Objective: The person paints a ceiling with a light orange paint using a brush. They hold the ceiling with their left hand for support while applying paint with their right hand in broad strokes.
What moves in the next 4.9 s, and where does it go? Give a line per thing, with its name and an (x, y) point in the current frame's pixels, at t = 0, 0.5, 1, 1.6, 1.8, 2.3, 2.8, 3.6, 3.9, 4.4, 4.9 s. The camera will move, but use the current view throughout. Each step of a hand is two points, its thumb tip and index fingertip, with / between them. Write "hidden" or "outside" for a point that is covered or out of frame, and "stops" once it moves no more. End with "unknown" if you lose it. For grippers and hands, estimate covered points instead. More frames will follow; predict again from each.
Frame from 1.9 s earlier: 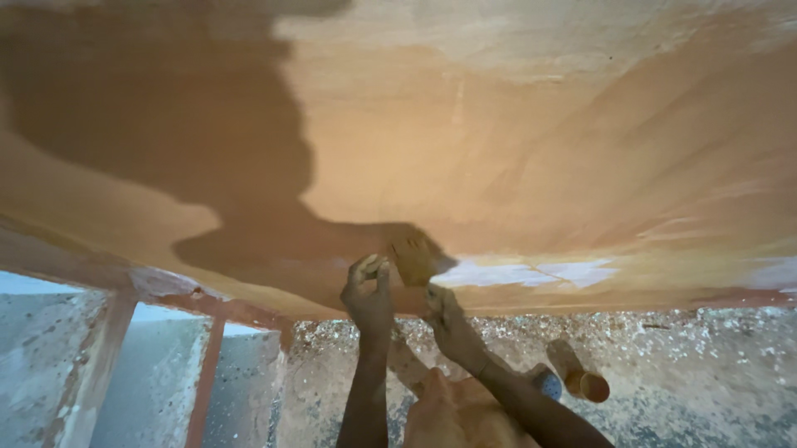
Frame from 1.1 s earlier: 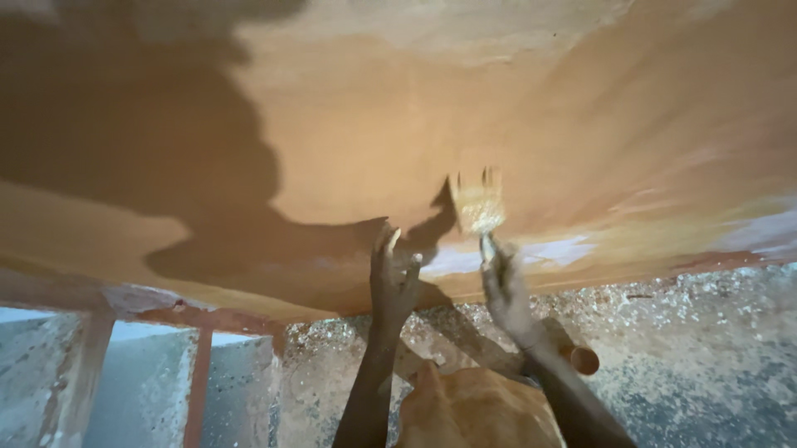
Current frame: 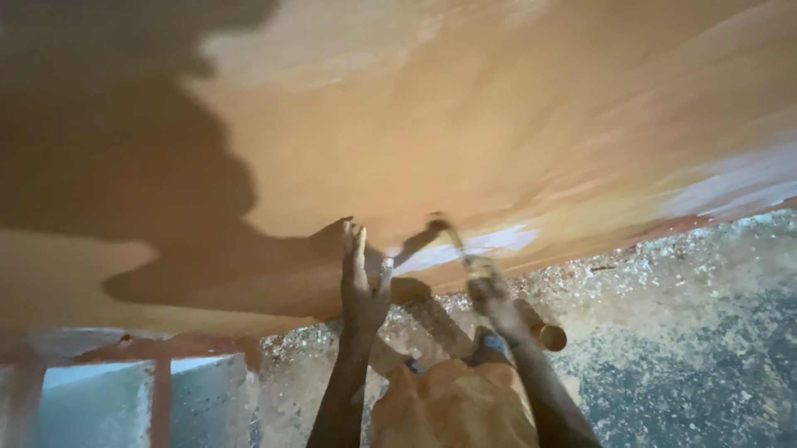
wide paintbrush with orange-coated bristles: (458, 246) (513, 243) (514, 239) (433, 270) (519, 220) (554, 207) (658, 164) (554, 151) outside (414, 246) (448, 210)
left hand: (387, 259)/(360, 227) (421, 248)/(391, 216) (425, 247)/(395, 214) (435, 240)/(402, 207) (445, 234)/(416, 198) (447, 235)/(416, 202) (438, 228)/(395, 200) (448, 237)/(413, 208) (435, 226)/(402, 195) (390, 254)/(355, 225) (362, 261)/(331, 230)
right hand: (473, 281)/(470, 265) (506, 269)/(515, 255) (528, 276)/(526, 257) (470, 294)/(463, 276) (539, 265)/(534, 242) (549, 263)/(548, 237) (663, 210)/(660, 191) (585, 216)/(565, 201) outside (453, 289)/(447, 266) (486, 266)/(475, 233)

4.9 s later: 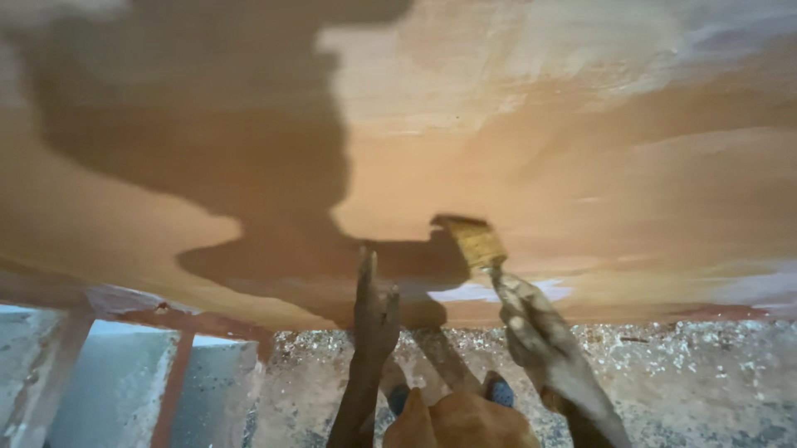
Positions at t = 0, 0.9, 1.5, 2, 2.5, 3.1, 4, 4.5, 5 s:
wide paintbrush with orange-coated bristles: (484, 256) (403, 279) (367, 288) (471, 276) (473, 280) (624, 243) (609, 260) (581, 290) (644, 269)
left hand: (392, 288)/(369, 252) (345, 291)/(326, 259) (329, 293)/(308, 261) (380, 296)/(362, 262) (426, 299)/(407, 262) (483, 294)/(462, 257) (504, 291)/(482, 255) (517, 295)/(497, 260) (534, 295)/(513, 257)
right hand: (513, 320)/(507, 284) (421, 330)/(414, 297) (376, 328)/(377, 306) (488, 332)/(487, 303) (483, 322)/(490, 296) (644, 323)/(641, 284) (638, 326)/(627, 294) (584, 319)/(587, 300) (666, 325)/(665, 295)

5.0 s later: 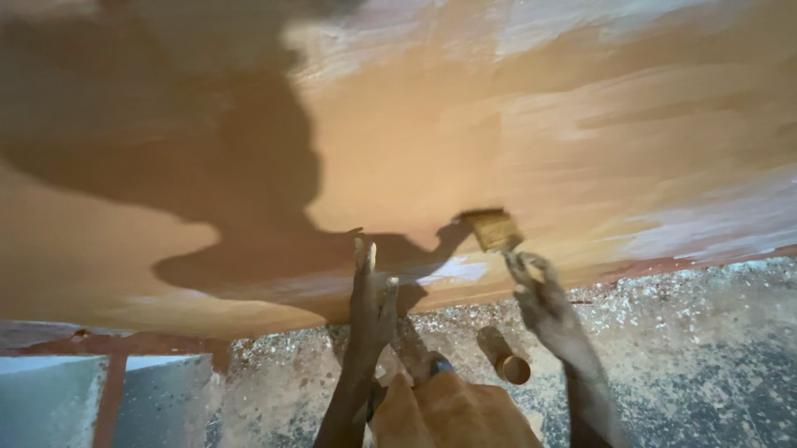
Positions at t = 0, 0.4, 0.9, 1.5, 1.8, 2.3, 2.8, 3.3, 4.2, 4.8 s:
wide paintbrush with orange-coated bristles: (501, 240) (524, 217) (559, 266) (510, 261) (632, 255) (456, 257) (568, 224) (477, 253) (470, 213) (505, 239)
left hand: (393, 279)/(369, 244) (401, 277)/(380, 245) (395, 276)/(373, 239) (391, 275)/(369, 242) (390, 276)/(369, 243) (385, 278)/(362, 246) (381, 277)/(357, 244) (383, 275)/(358, 242) (398, 272)/(374, 237) (409, 271)/(386, 235)
right hand: (522, 292)/(520, 263) (524, 255)/(524, 240) (547, 296)/(555, 287) (518, 300)/(522, 280) (591, 284)/(609, 275) (470, 301)/(467, 299) (550, 275)/(562, 247) (483, 313)/(490, 287) (486, 279)/(484, 249) (524, 296)/(516, 281)

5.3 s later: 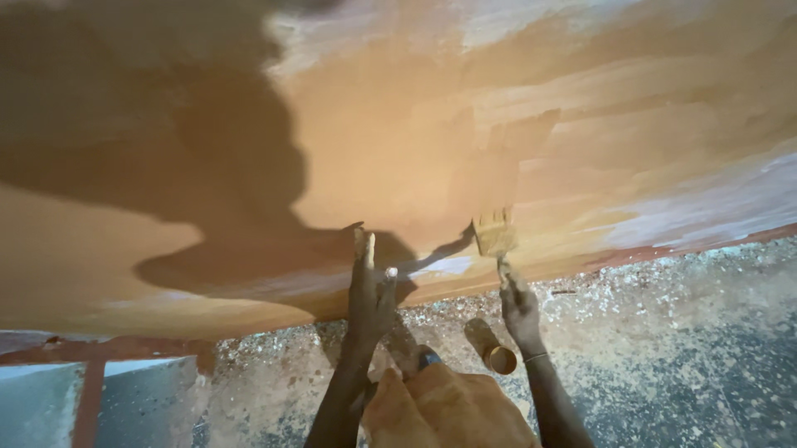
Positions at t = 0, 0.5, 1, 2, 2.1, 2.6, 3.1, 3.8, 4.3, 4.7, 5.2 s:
wide paintbrush with orange-coated bristles: (498, 245) (543, 216) (535, 236) (563, 251) (555, 270) (513, 256) (378, 306) (383, 270) (208, 302) (360, 267) (195, 336)
left hand: (392, 270)/(370, 235) (393, 270)/(373, 236) (388, 273)/(365, 239) (391, 278)/(372, 244) (388, 279)/(368, 245) (380, 277)/(357, 244) (416, 325)/(407, 313) (380, 310)/(383, 286) (220, 321)/(238, 316) (372, 315)/(378, 292) (240, 336)/(240, 319)
right hand: (502, 280)/(499, 264) (562, 276)/(555, 245) (541, 273)/(535, 279) (570, 281)/(567, 266) (563, 291)/(563, 281) (508, 289)/(514, 277) (417, 335)/(412, 324) (451, 168)/(434, 133) (429, 153)/(420, 114) stops

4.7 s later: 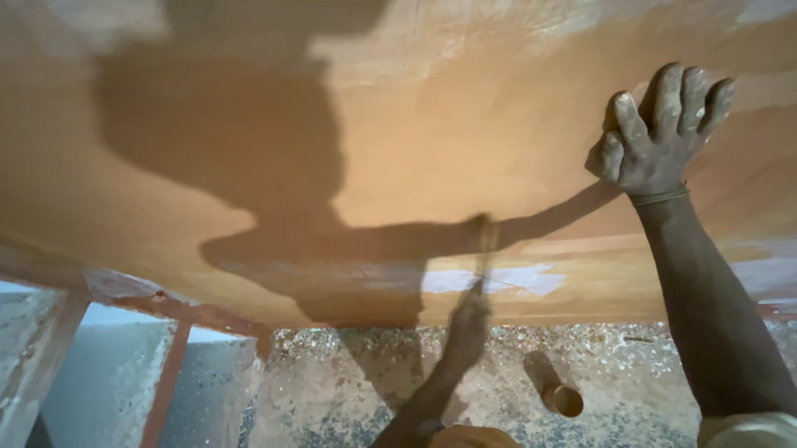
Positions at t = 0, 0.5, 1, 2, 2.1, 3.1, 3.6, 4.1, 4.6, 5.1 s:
wide paintbrush with orange-coated bristles: (483, 259) (306, 304) (512, 279) (484, 279) (470, 279) (438, 235) (353, 254) (519, 228) (312, 259) (452, 250)
left hand: (495, 307)/(496, 287) (347, 311)/(344, 296) (494, 306)/(494, 293) (479, 298)/(483, 289) (456, 293)/(459, 285) (438, 269)/(451, 270) (375, 292)/(367, 276) (503, 272)/(501, 248) (362, 291)/(359, 282) (448, 276)/(449, 267)
right hand: (615, 132)/(623, 88) (617, 137)/(629, 90) (615, 134)/(626, 88) (621, 137)/(632, 89) (620, 138)/(632, 90) (615, 136)/(627, 92) (595, 149)/(623, 103) (571, 160)/(603, 123) (572, 165)/(606, 125) (573, 166)/(606, 128)

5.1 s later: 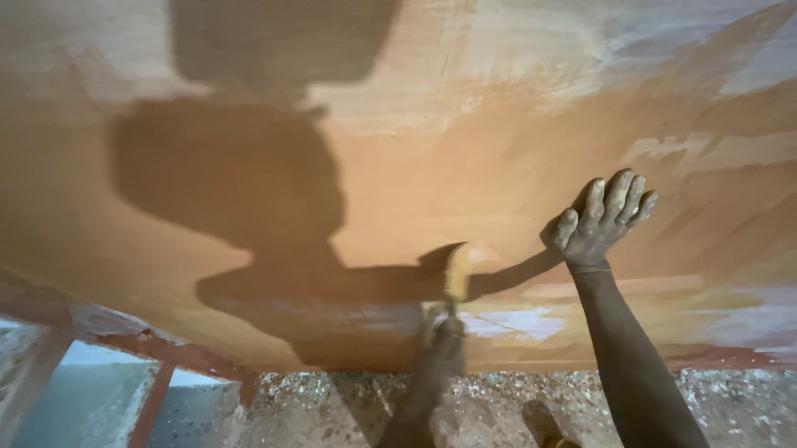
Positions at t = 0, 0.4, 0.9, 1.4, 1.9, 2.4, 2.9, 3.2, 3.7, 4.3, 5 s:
wide paintbrush with orange-coated bristles: (455, 286) (306, 305) (461, 287) (338, 267) (401, 303) (383, 280) (371, 300) (406, 321) (440, 241) (458, 282) (491, 332)
left hand: (452, 313)/(452, 303) (334, 330)/(339, 325) (448, 323)/(450, 309) (351, 307)/(329, 281) (403, 345)/(395, 321) (376, 329)/(377, 306) (376, 336)/(372, 315) (403, 343)/(405, 328) (440, 309)/(451, 286) (457, 325)/(468, 310) (492, 357)/(500, 348)

